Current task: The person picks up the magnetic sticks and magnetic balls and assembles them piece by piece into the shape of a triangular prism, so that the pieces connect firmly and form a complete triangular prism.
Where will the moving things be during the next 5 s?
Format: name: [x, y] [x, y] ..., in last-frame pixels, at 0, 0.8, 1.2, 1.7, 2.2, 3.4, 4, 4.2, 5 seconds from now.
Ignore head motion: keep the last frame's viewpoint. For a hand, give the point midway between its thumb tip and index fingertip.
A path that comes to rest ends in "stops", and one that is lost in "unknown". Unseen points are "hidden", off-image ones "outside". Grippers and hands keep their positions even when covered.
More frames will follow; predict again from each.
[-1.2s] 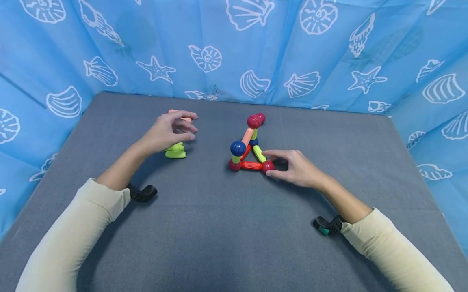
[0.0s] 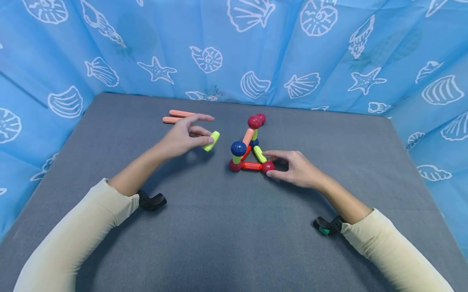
magnetic stick-and-ball structure: [249, 152] [249, 152] [249, 152] [249, 152] [249, 152] [256, 146] stops
short lime magnetic stick: [211, 141] [245, 134] [247, 133] [247, 133] [247, 133] [258, 125] stops
short lime magnetic stick: [175, 147] [175, 147] [175, 147] [175, 147] [175, 147] [175, 147] [175, 147] [182, 149] [203, 152]
left hand: [218, 130] [251, 122] [253, 121] [247, 125] [239, 137] [243, 145] [239, 143] [218, 140] [210, 148]
right hand: [269, 164] [269, 164] [269, 164] [269, 164] [269, 164] [273, 144] stops

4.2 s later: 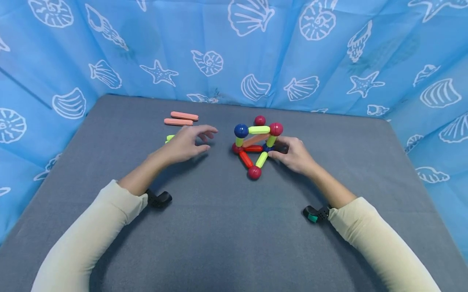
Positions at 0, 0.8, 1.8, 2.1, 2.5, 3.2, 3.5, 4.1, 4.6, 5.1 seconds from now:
short lime magnetic stick: [182, 149] [203, 153] [259, 162] [257, 163] [257, 166] stops
red magnetic ball: [260, 121] [260, 121] [260, 121] [260, 121] [260, 121] [260, 121] [260, 121] [259, 120] [268, 114] [267, 126]
left hand: [218, 141] [211, 149] [266, 161] [265, 161] [262, 164] [241, 141] stops
right hand: [273, 149] [273, 148] [272, 148] [272, 148] [272, 149] [271, 150] [277, 142] [268, 116] [275, 109] [276, 121]

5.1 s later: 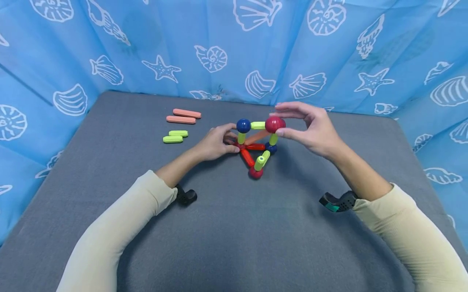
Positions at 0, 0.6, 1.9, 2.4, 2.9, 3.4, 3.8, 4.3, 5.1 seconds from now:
red magnetic ball: [273, 124] [262, 154] stops
long peach magnetic stick: [181, 119] [181, 119] [181, 119] [183, 120] [189, 117] [215, 141] [239, 154] [246, 151] [248, 156]
right hand: [282, 119] [269, 153] [276, 147] stops

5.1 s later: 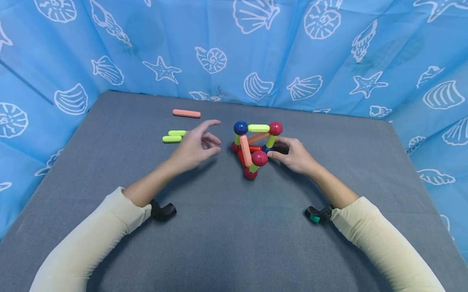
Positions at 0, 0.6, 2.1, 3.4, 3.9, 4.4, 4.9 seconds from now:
short lime magnetic stick: [254, 169] [254, 169] [254, 169] hidden hidden [243, 167] [235, 161]
short lime magnetic stick: [172, 140] [173, 139] [246, 141] [248, 142] [247, 140] [245, 140] [243, 135]
red magnetic ball: [259, 158] [259, 158] [259, 158] [259, 158] [253, 155] [247, 156] [238, 151]
left hand: [224, 137] [180, 133] [244, 131] [250, 141] [249, 141] [244, 154] [240, 150]

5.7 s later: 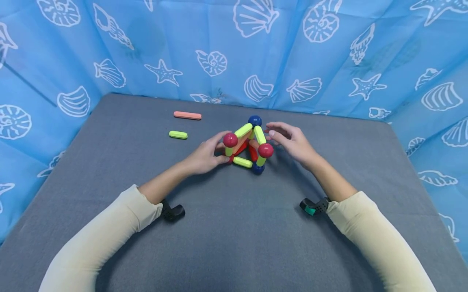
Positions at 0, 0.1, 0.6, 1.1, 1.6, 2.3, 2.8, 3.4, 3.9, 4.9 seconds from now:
long peach magnetic stick: [187, 115] [187, 115] [187, 115] [189, 115] [195, 119] [205, 147] [232, 167] [243, 159] [245, 154] [246, 156]
left hand: [236, 146] [236, 146] [205, 125] [191, 110] [200, 114] [209, 142] [235, 165] [247, 157] [250, 156] [197, 137]
right hand: [272, 130] [270, 123] [264, 122] stops

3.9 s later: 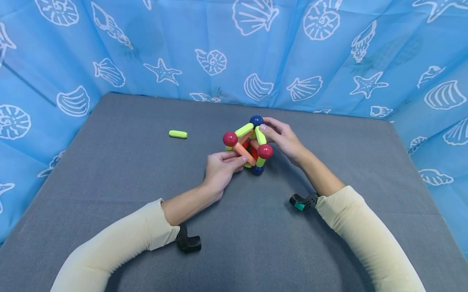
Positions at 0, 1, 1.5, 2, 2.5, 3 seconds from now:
short lime magnetic stick: [178, 134] [178, 134] [178, 134] [194, 127] [237, 144] [246, 148]
left hand: [250, 155] [196, 137] [181, 131] [196, 125] [240, 139] [250, 145]

